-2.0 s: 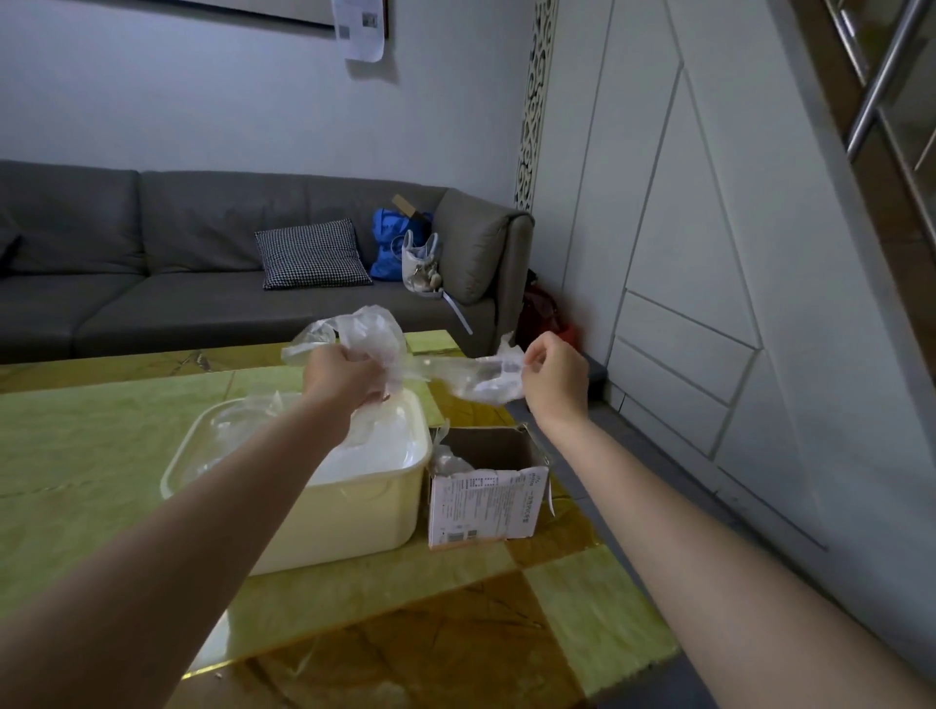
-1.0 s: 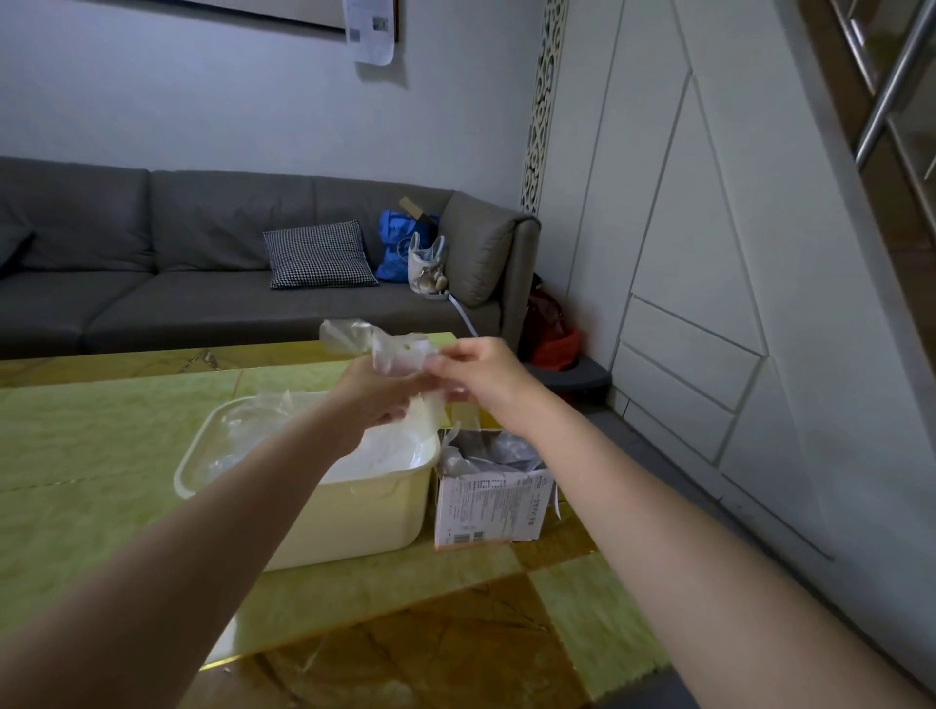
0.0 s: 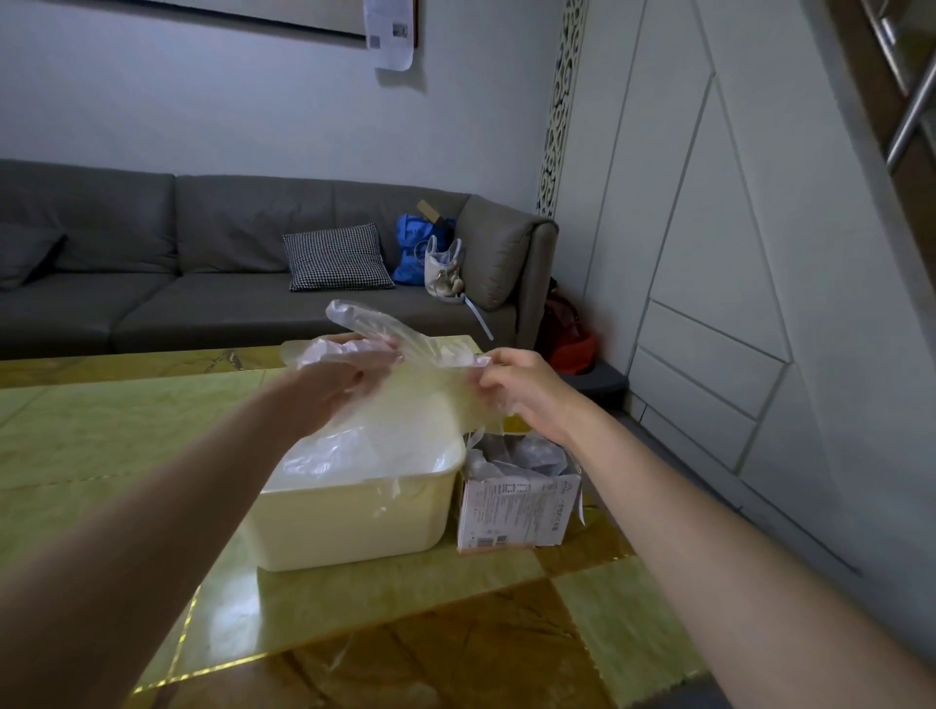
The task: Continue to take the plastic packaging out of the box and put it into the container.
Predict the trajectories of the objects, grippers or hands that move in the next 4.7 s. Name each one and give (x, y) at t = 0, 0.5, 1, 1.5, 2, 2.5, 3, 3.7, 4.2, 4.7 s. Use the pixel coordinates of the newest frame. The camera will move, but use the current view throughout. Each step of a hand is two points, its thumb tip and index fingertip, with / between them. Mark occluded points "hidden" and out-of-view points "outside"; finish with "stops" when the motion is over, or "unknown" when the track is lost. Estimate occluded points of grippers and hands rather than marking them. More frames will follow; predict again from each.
clear plastic glove: (409, 383) (407, 398) (350, 425) (357, 453) (360, 451) (360, 451) (360, 451) hidden hidden hidden
clear plastic glove: (529, 455) (529, 455) (529, 455) (529, 455) (529, 455) (512, 411) (475, 317) (430, 370) (355, 368) (385, 442)
left hand: (400, 359)/(399, 355) (403, 333)/(401, 354) (342, 461)/(368, 383) (323, 490)/(354, 420) (359, 398)/(370, 393) (493, 471)/(495, 463) (477, 341)/(465, 340) (399, 332)/(394, 359) (288, 330)/(286, 344) (370, 482)/(378, 424)
right hand: (474, 381)/(467, 371) (489, 325)/(482, 335) (419, 376)/(412, 388) (406, 477)/(392, 423) (410, 412)/(409, 400) (515, 382)/(520, 388) (508, 301)/(490, 282) (475, 306)/(479, 319) (434, 334)/(439, 353) (400, 380)/(413, 348)

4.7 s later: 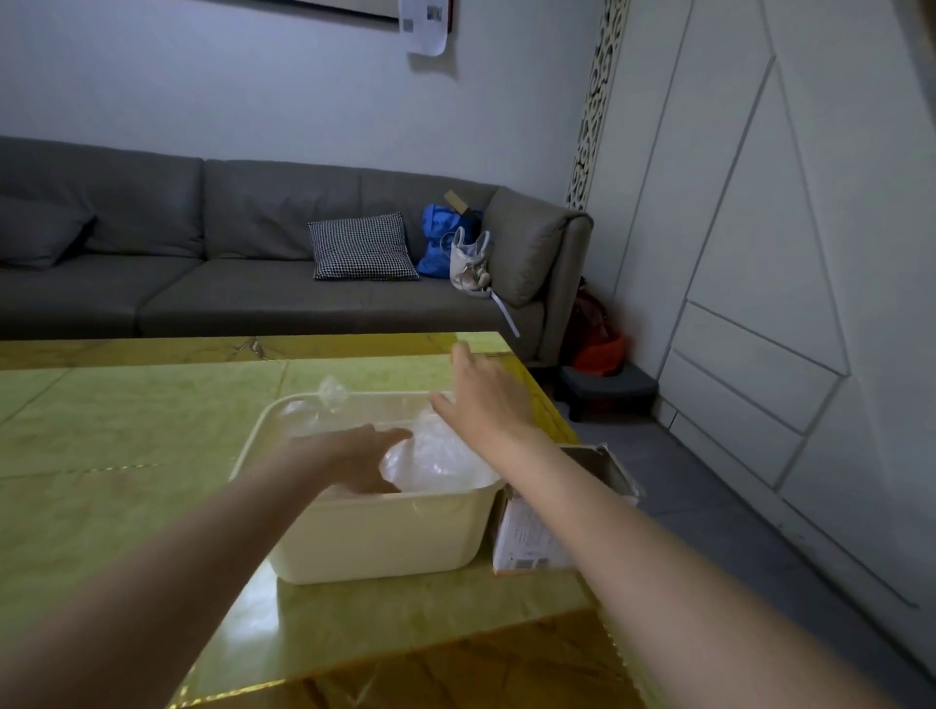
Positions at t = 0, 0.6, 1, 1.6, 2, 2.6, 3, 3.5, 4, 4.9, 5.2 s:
clear plastic glove: (424, 453) (385, 464) (351, 463) (351, 463) (351, 463) hidden hidden hidden hidden hidden hidden
clear plastic glove: hidden hidden (552, 483) (604, 454) (597, 349) (583, 371) (531, 410) (407, 341) (395, 441) (413, 485) (413, 485)
left hand: (401, 493)/(410, 427) (350, 425)/(342, 426) (521, 474)/(528, 455) (519, 486)/(512, 485) (502, 329)/(476, 319) (502, 343)/(504, 354) (413, 319)/(400, 321) (277, 302)/(275, 311) (342, 490)/(376, 410) (364, 401)/(382, 411) (415, 417)/(418, 422)
right hand: (439, 382)/(453, 348) (432, 480)/(434, 443) (533, 486)/(546, 476) (574, 412)/(570, 429) (584, 310)/(565, 305) (518, 345)/(511, 354) (543, 328)/(546, 347) (500, 288)/(477, 289) (459, 386)/(460, 357) (440, 432)/(423, 421) (528, 401)/(519, 405)

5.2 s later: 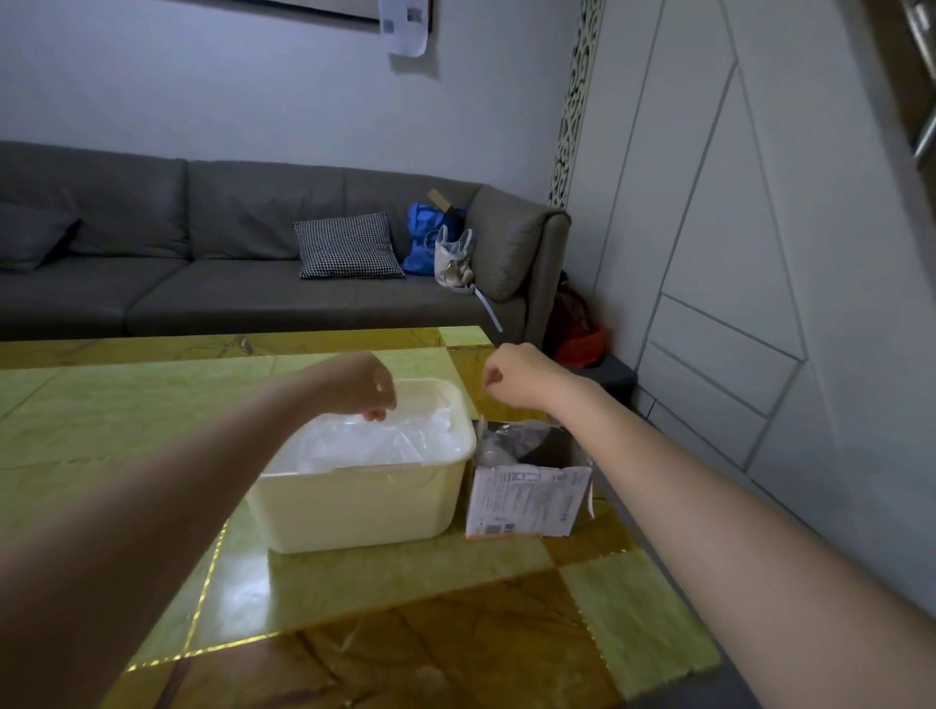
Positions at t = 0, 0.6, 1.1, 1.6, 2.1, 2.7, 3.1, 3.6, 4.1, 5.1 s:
clear plastic glove: (515, 440) (529, 419) (542, 387) (461, 327) (449, 342) (384, 370) (364, 424) (340, 429) stops
left hand: (391, 399)/(395, 404) (504, 472)/(512, 462) (497, 346)/(479, 295) (456, 330)/(454, 330) (306, 341)/(316, 355) (382, 401)/(387, 337) (341, 462)/(373, 422) (344, 419)/(355, 398) (496, 460)/(490, 458) (518, 371)/(498, 354)
right hand: (493, 382)/(486, 388) (534, 339)/(524, 340) (510, 273)/(510, 269) (463, 367)/(474, 346) (522, 308)/(508, 293) (422, 374)/(438, 339) (393, 433)/(375, 398) (401, 440)/(404, 398) (484, 462)/(501, 465) (508, 331)/(521, 340)

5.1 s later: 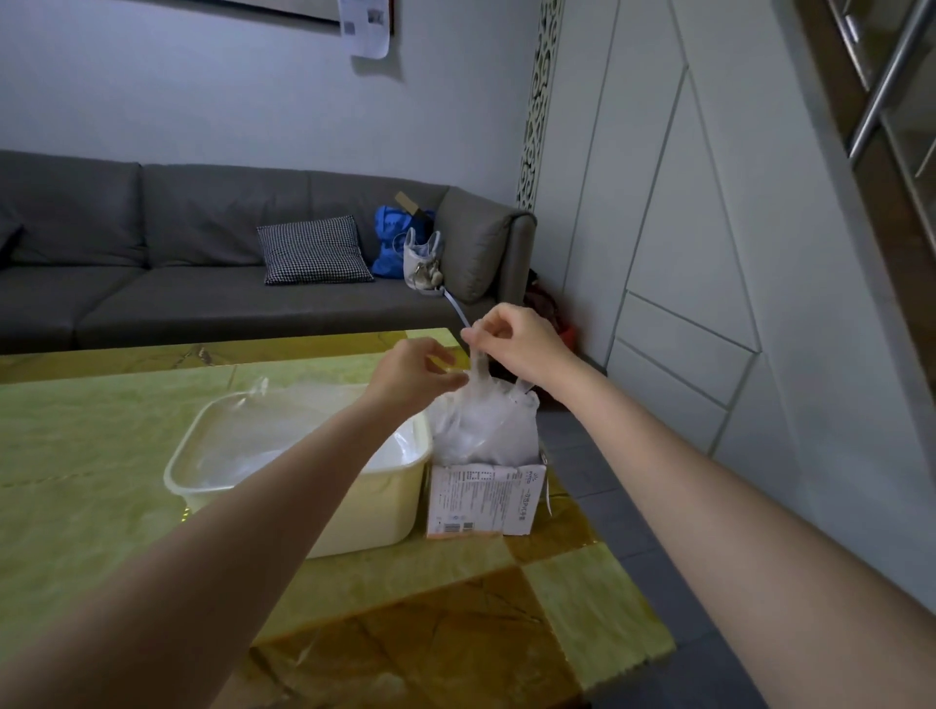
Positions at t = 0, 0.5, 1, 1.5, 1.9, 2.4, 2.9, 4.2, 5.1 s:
clear plastic glove: (483, 409) (466, 412) (441, 293) (426, 319) (390, 372) (301, 392) (335, 443) (302, 442) (302, 442)
clear plastic glove: hidden hidden hidden hidden hidden hidden hidden (512, 429) (435, 289)
left hand: (472, 372)/(452, 356) (467, 370)/(461, 387) (388, 275)/(395, 273) (403, 346)/(417, 356) (402, 336)/(416, 350) (189, 342)/(165, 335) (314, 467)/(346, 414) (504, 447)/(499, 400) (412, 299)/(412, 303)
right hand: (459, 332)/(475, 341) (461, 409)/(466, 386) (450, 399)/(463, 378) (445, 311)/(452, 304) (396, 370)/(385, 357) (403, 402)/(402, 378) (357, 418)/(344, 391) (514, 423)/(495, 400) (523, 233)/(538, 231)

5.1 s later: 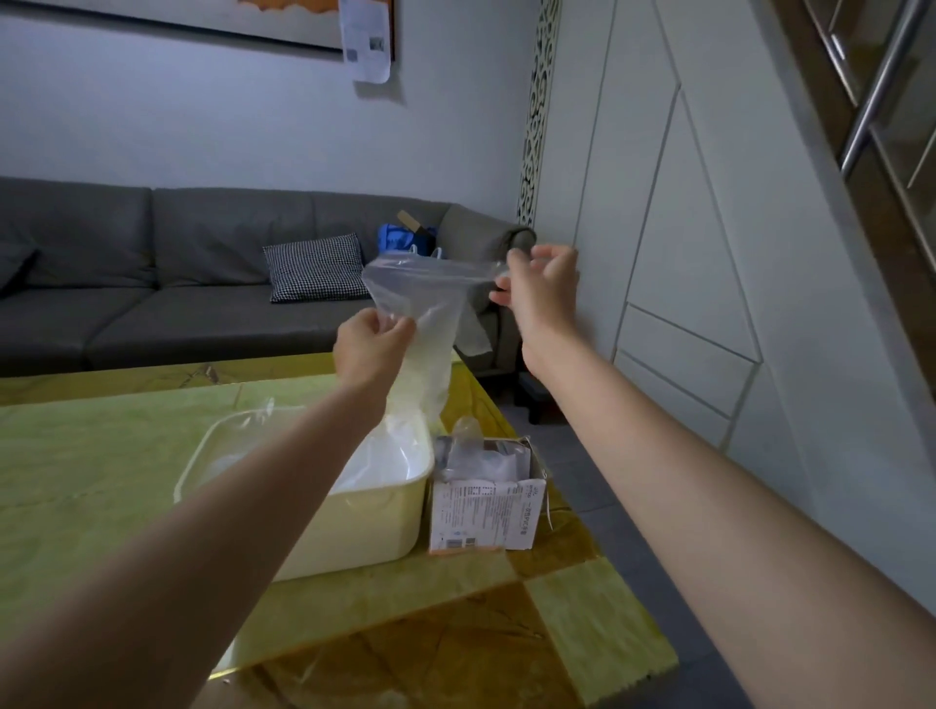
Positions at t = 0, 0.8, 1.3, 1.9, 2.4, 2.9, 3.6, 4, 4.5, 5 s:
clear plastic glove: (424, 319) (403, 383) (298, 426) (311, 450) (340, 463) (340, 463) (340, 463) hidden hidden hidden
clear plastic glove: hidden hidden hidden hidden hidden (488, 417) (485, 350) (417, 355) (331, 347) (320, 441)
left hand: (411, 320)/(411, 323) (389, 370)/(386, 385) (330, 456)/(341, 400) (302, 484)/(308, 457) (417, 414)/(426, 397) (478, 448)/(474, 451) (472, 375)/(448, 313) (411, 343)/(410, 355) (341, 356)/(327, 377) (323, 401)/(322, 352)
right hand: (516, 254)/(532, 253) (433, 307)/(432, 324) (380, 397)/(383, 417) (394, 472)/(393, 470) (430, 437)/(446, 403) (493, 343)/(493, 348) (483, 282)/(480, 283) (428, 292)/(438, 303) (372, 335)/(383, 338) (384, 395)/(385, 406)

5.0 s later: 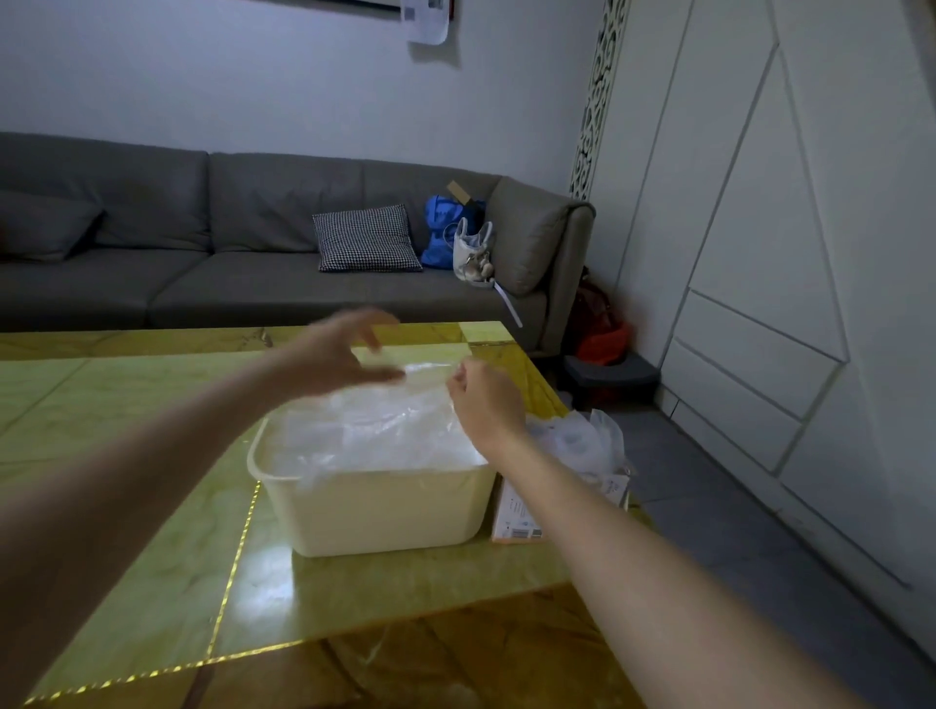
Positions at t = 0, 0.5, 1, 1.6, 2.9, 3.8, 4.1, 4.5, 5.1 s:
clear plastic glove: (388, 417) (397, 443) (376, 439) (382, 442) (467, 450) stops
clear plastic glove: hidden hidden hidden hidden (593, 434) (524, 320) (509, 327) (504, 326) (530, 351)
left hand: (397, 375)/(395, 322) (374, 474)/(391, 409) (375, 392)/(375, 382) (334, 453)/(342, 417) (595, 446)/(587, 408) (505, 296)/(497, 301) (478, 285)/(480, 302) (489, 280)/(510, 314) (518, 379)/(513, 389)
right hand: (455, 373)/(454, 384) (423, 468)/(412, 434) (409, 446)/(419, 403) (441, 464)/(413, 409) (579, 416)/(575, 405) (597, 242)/(605, 236) (591, 241)/(585, 247) (476, 361)/(483, 329) (550, 266)/(541, 279)

